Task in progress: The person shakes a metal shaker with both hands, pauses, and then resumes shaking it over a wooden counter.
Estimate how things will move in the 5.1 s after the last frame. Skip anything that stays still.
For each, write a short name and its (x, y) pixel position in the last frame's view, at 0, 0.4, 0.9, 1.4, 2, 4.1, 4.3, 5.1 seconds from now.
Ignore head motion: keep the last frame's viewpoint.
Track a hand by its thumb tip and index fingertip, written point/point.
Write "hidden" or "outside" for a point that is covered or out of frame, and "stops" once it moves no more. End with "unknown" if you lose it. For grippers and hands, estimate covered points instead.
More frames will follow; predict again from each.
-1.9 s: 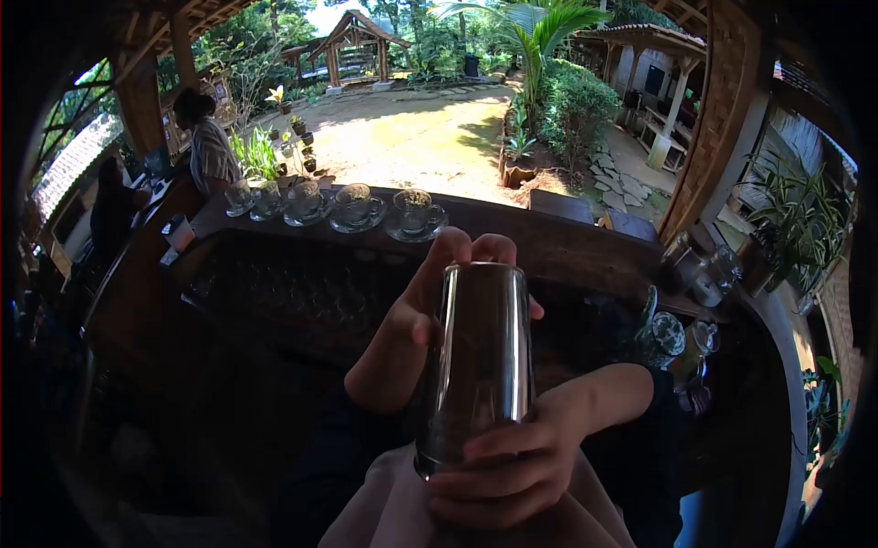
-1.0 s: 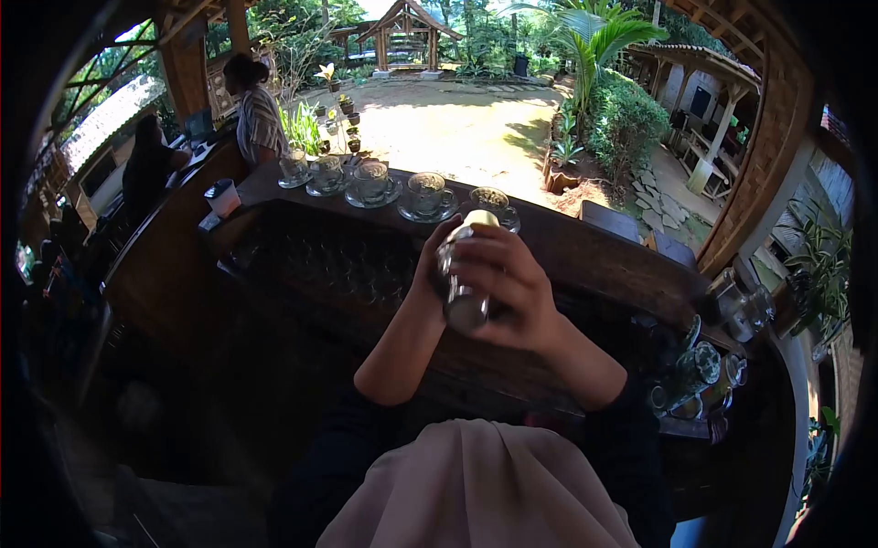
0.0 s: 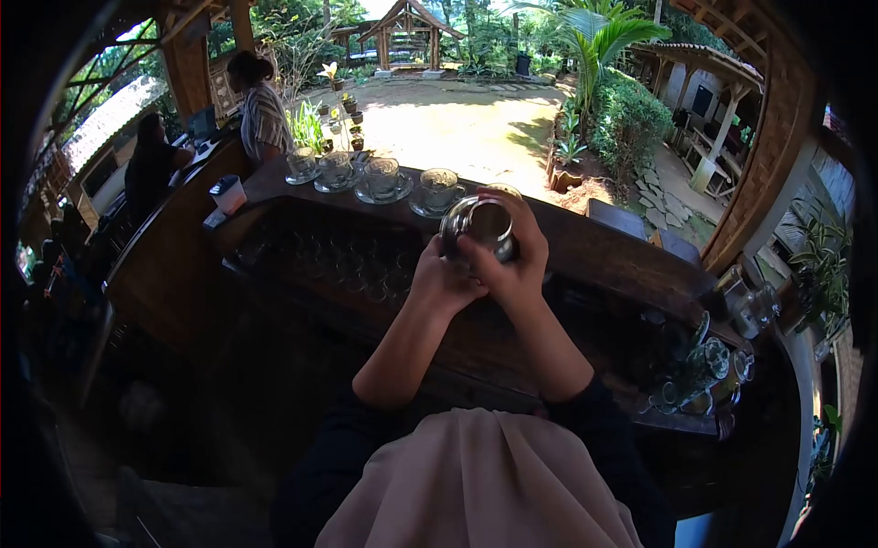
stainless steel cocktail shaker: (479, 230) (478, 269) (476, 297) (459, 284) (435, 237) (472, 264) (465, 279) (479, 267)
left hand: (444, 224)/(474, 222) (444, 227)/(494, 225) (409, 233)/(445, 204) (387, 210)/(434, 176) (396, 225)/(436, 215) (467, 224)/(487, 217) (447, 217)/(490, 211) (449, 218)/(488, 214)
right hand: (460, 248)/(481, 200) (476, 303)/(483, 256) (487, 374)/(488, 368) (464, 363)/(450, 374) (418, 277)/(424, 233) (467, 307)/(469, 282) (459, 329)/(458, 305) (465, 317)/(476, 280)

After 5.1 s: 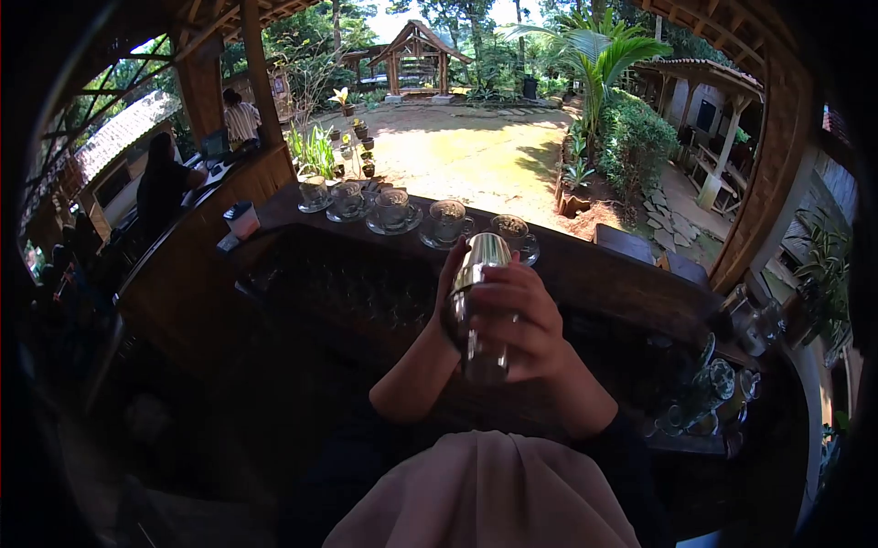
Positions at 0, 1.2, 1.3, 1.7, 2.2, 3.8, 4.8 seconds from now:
stainless steel cocktail shaker: (484, 301) (508, 360) (521, 410) (485, 310) (467, 284) (520, 289) (492, 273)
left hand: (457, 252)/(494, 248) (439, 274)/(495, 266) (415, 330)/(485, 273) (450, 251)/(493, 258) (450, 245)/(484, 240) (495, 268)/(512, 252) (476, 268)/(506, 262)
right hand: (470, 350)/(480, 315) (514, 438)/(516, 447) (527, 474)/(530, 508) (472, 372)/(478, 341) (460, 329)/(461, 282) (509, 339)/(525, 284) (472, 311)/(487, 259)

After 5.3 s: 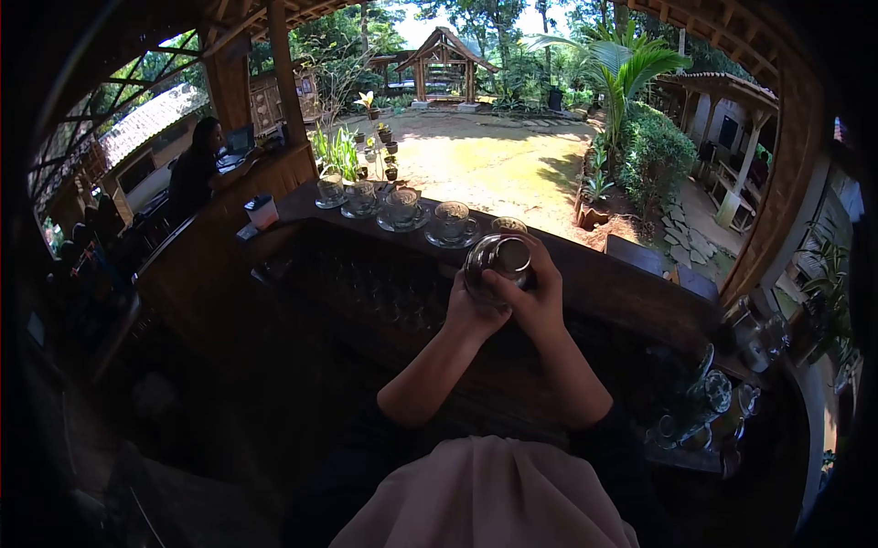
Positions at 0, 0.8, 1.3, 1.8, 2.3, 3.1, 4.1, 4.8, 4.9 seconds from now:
stainless steel cocktail shaker: (499, 267) (524, 370) (514, 386) (568, 369) (636, 368) (740, 309) (822, 347) (799, 424) (795, 449)
left hand: (467, 254)/(499, 240) (457, 284)/(527, 243) (437, 300)/(522, 251) (517, 278)/(584, 243) (620, 262)/(678, 275) (722, 288)/(748, 293) (810, 327)/(815, 335) (809, 331)/(827, 321) (813, 362)/(835, 309)
right hand: (483, 296)/(484, 262) (509, 412)/(505, 425) (499, 455)/(487, 474) (537, 447)/(530, 473) (600, 439)/(589, 451) (720, 329)/(757, 302) (815, 368)/(846, 348) (768, 458)/(788, 481) (746, 477)/(739, 524)

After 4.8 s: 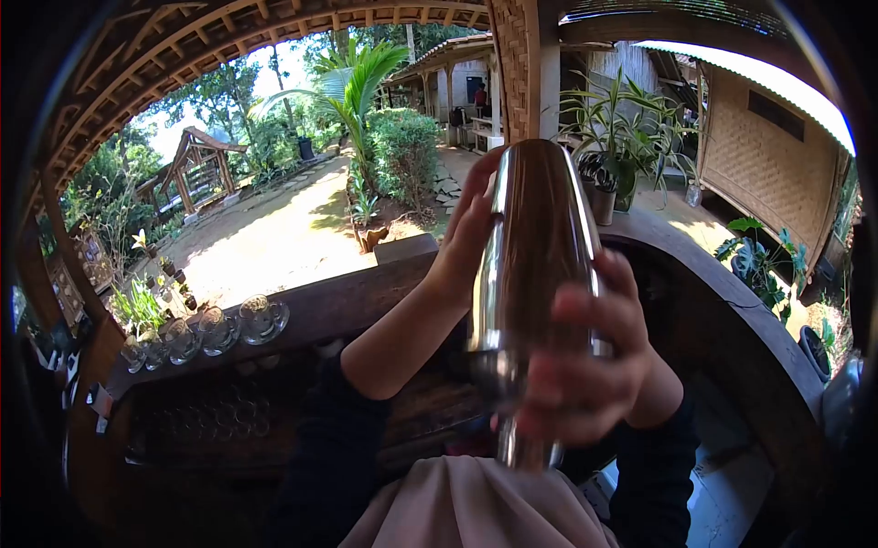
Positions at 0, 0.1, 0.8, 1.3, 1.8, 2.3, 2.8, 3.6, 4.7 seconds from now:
stainless steel cocktail shaker: (535, 295) (536, 327) (483, 197) (470, 203) (461, 220) (401, 272) (343, 335) (270, 337) (203, 384)
left hand: (473, 205)/(523, 172) (464, 232)/(507, 154) (465, 182)/(501, 190) (448, 165)/(489, 175) (445, 169)/(478, 172) (373, 204)/(418, 180) (321, 274)/(352, 240) (258, 288)/(293, 277) (187, 360)/(203, 337)
right hand: (504, 360)/(533, 375) (485, 398)/(510, 455) (452, 228)/(472, 167) (443, 242)/(463, 191) (438, 246)/(447, 205) (377, 319)/(365, 298) (341, 401)/(324, 404) (260, 386)/(233, 350) (205, 417)/(178, 399)

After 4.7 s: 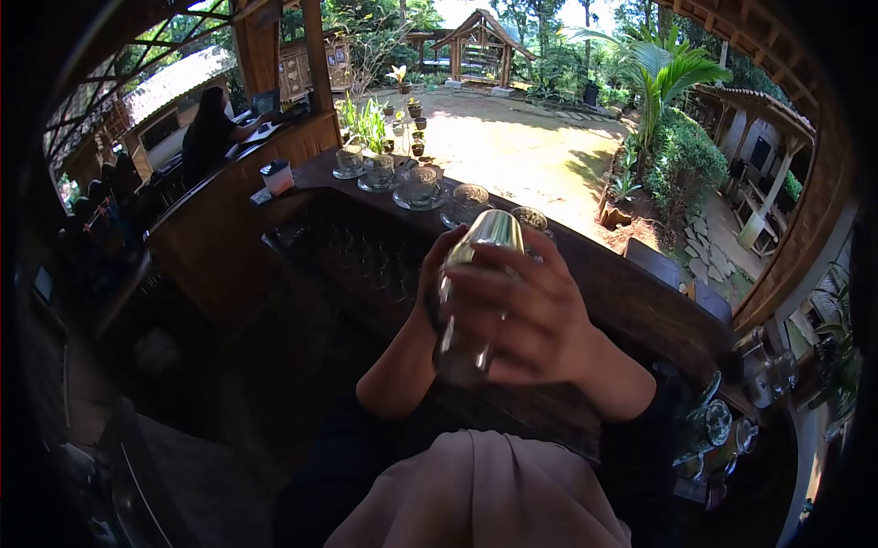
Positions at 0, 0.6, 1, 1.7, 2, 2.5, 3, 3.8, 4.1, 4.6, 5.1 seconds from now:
stainless steel cocktail shaker: (479, 290) (445, 309) (445, 267) (430, 372) (441, 255) (447, 259) (431, 283) (406, 393) (436, 262) (465, 265) (465, 265)
left hand: (460, 239)/(496, 230) (407, 250)/(450, 222) (419, 240)/(452, 234) (384, 258)/(445, 238) (416, 251)/(445, 240) (407, 247)/(451, 244) (398, 256)/(438, 250) (343, 297)/(410, 270) (402, 255)/(431, 236) (440, 258)/(469, 253) (447, 258)/(475, 249)
right hand: (473, 344)/(461, 306) (439, 389)/(419, 376) (437, 308)/(433, 258) (436, 465)/(413, 479) (420, 299)/(431, 245) (440, 306)/(445, 258) (422, 347)/(430, 304) (409, 469)/(402, 513) (422, 294)/(416, 251) (441, 326)/(446, 267) (443, 315)/(461, 263)

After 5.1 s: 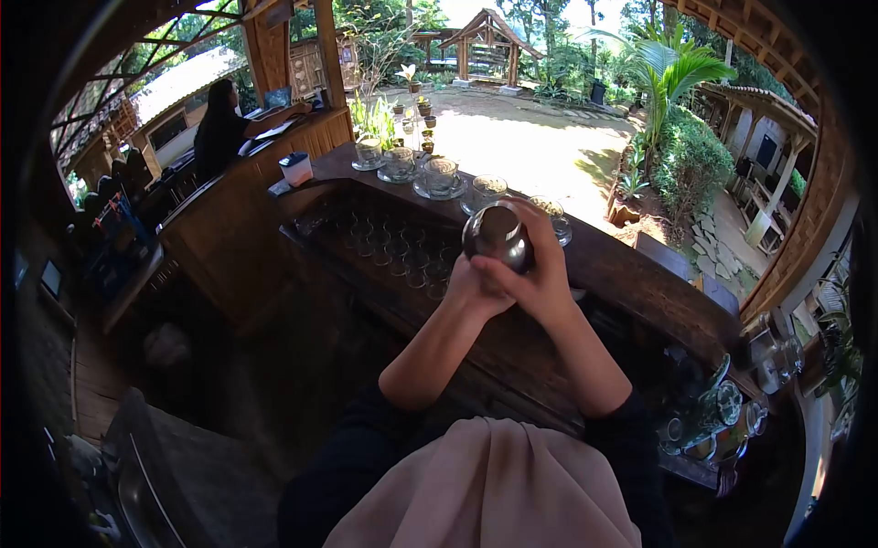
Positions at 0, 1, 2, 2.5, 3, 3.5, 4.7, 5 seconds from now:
stainless steel cocktail shaker: (497, 238) (485, 293) (470, 341) (476, 353) (478, 369) (481, 348) (510, 265) (519, 295)
left hand: (475, 236)/(502, 228) (426, 240)/(476, 210) (412, 261)/(455, 213) (399, 279)/(468, 208) (414, 274)/(471, 211) (386, 266)/(474, 208) (489, 216)/(534, 217) (479, 214)/(536, 197)
right hand: (482, 279)/(499, 229) (474, 354)/(480, 346) (457, 411)/(447, 427) (466, 419)/(461, 448) (460, 442)/(457, 473) (465, 423)/(466, 457) (496, 317)/(512, 301) (501, 370)/(498, 373)

